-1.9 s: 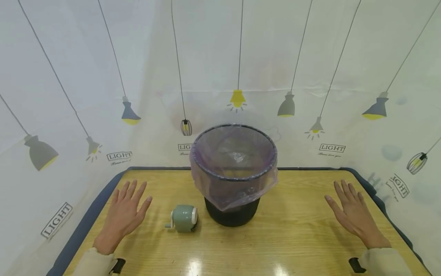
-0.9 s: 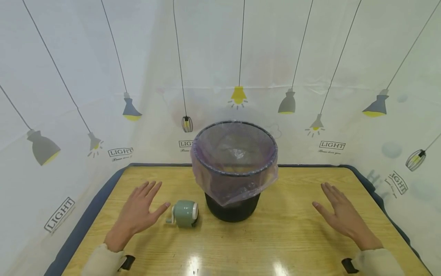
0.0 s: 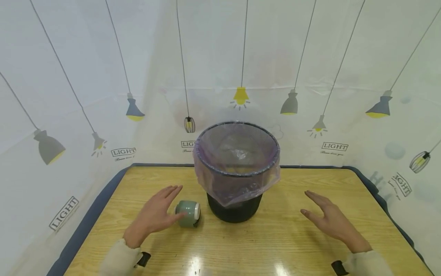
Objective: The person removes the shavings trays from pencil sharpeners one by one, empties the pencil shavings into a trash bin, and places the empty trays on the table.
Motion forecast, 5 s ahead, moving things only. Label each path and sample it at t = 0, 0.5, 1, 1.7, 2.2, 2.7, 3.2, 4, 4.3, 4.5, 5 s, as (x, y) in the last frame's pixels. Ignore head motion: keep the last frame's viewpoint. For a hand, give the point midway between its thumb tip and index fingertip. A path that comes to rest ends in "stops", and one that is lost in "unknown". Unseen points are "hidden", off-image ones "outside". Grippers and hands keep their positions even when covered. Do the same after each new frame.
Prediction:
green hand-crank pencil sharpener: (187, 214) (187, 214) (187, 214) (190, 213) (191, 213) (194, 215) (199, 217) (209, 219) (212, 219) (215, 219) (221, 221)
left hand: (187, 196) (193, 200) (196, 203) (196, 207) (196, 209) (199, 211) (204, 213) (213, 215) (216, 216) (219, 216) (226, 216)
right hand: (300, 198) (292, 202) (286, 205) (284, 209) (283, 210) (281, 211) (276, 212) (266, 212) (261, 214) (260, 214) (256, 217)

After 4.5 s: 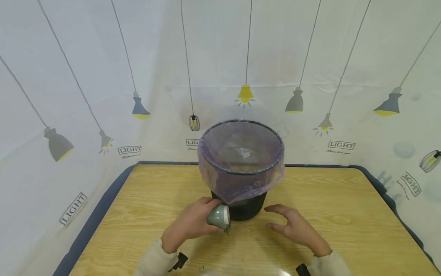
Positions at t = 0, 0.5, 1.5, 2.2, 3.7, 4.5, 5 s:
green hand-crank pencil sharpener: (218, 217) (225, 218) (235, 221) (242, 224) (243, 224) (239, 224) (233, 224)
left hand: (223, 214) (230, 214) (240, 218) (246, 221) (247, 220) (244, 220) (237, 221)
right hand: (264, 213) (260, 216) (252, 220) (248, 223) (248, 224) (250, 224) (252, 223)

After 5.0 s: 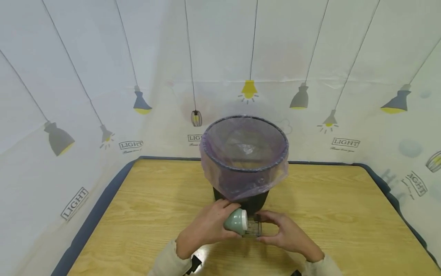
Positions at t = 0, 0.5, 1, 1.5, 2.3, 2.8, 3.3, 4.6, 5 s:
green hand-crank pencil sharpener: (236, 222) (231, 223) (228, 224) (227, 225) (227, 228) (229, 230) (229, 231) (227, 234) (227, 234)
clear plastic shavings tray: (254, 228) (260, 225) (267, 220) (270, 217) (274, 212) (277, 210) (276, 211) (292, 201) (293, 200)
left hand: (240, 218) (235, 220) (233, 221) (231, 222) (231, 224) (232, 227) (232, 228) (231, 212) (226, 196)
right hand: (254, 221) (262, 219) (269, 214) (272, 211) (275, 207) (278, 206) (278, 206) (293, 197) (294, 197)

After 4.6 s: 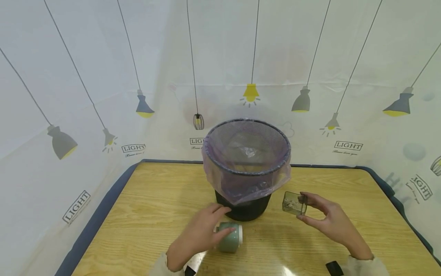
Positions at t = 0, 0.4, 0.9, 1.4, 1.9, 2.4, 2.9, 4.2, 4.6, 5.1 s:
clear plastic shavings tray: (295, 204) (295, 203) (300, 201) (305, 198) (306, 198) (307, 195) (310, 191) (311, 172) (300, 165) (278, 157)
black trash bin with purple liner: (246, 169) (246, 169) (246, 169) (246, 169) (246, 169) (246, 169) (247, 170) (247, 176) stops
left hand: (234, 216) (229, 199) (228, 185) (234, 172) (239, 171) (238, 170) (235, 169) (240, 178) (241, 180) (244, 183)
right hand: (295, 200) (297, 200) (302, 198) (306, 195) (306, 195) (308, 193) (311, 188) (312, 171) (301, 165) (282, 158)

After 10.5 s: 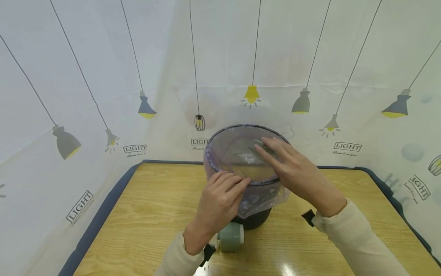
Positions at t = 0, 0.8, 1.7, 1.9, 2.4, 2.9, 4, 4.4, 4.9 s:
clear plastic shavings tray: (263, 151) (264, 149) (291, 144) (300, 144) (315, 150) (324, 164) (316, 184) (308, 193) (297, 205)
left hand: (248, 182) (248, 181) (238, 181) (232, 180) (219, 180) (207, 180) (195, 183) (193, 186) (192, 186)
right hand: (267, 155) (266, 150) (294, 148) (302, 148) (317, 156) (324, 167) (317, 186) (310, 194) (299, 204)

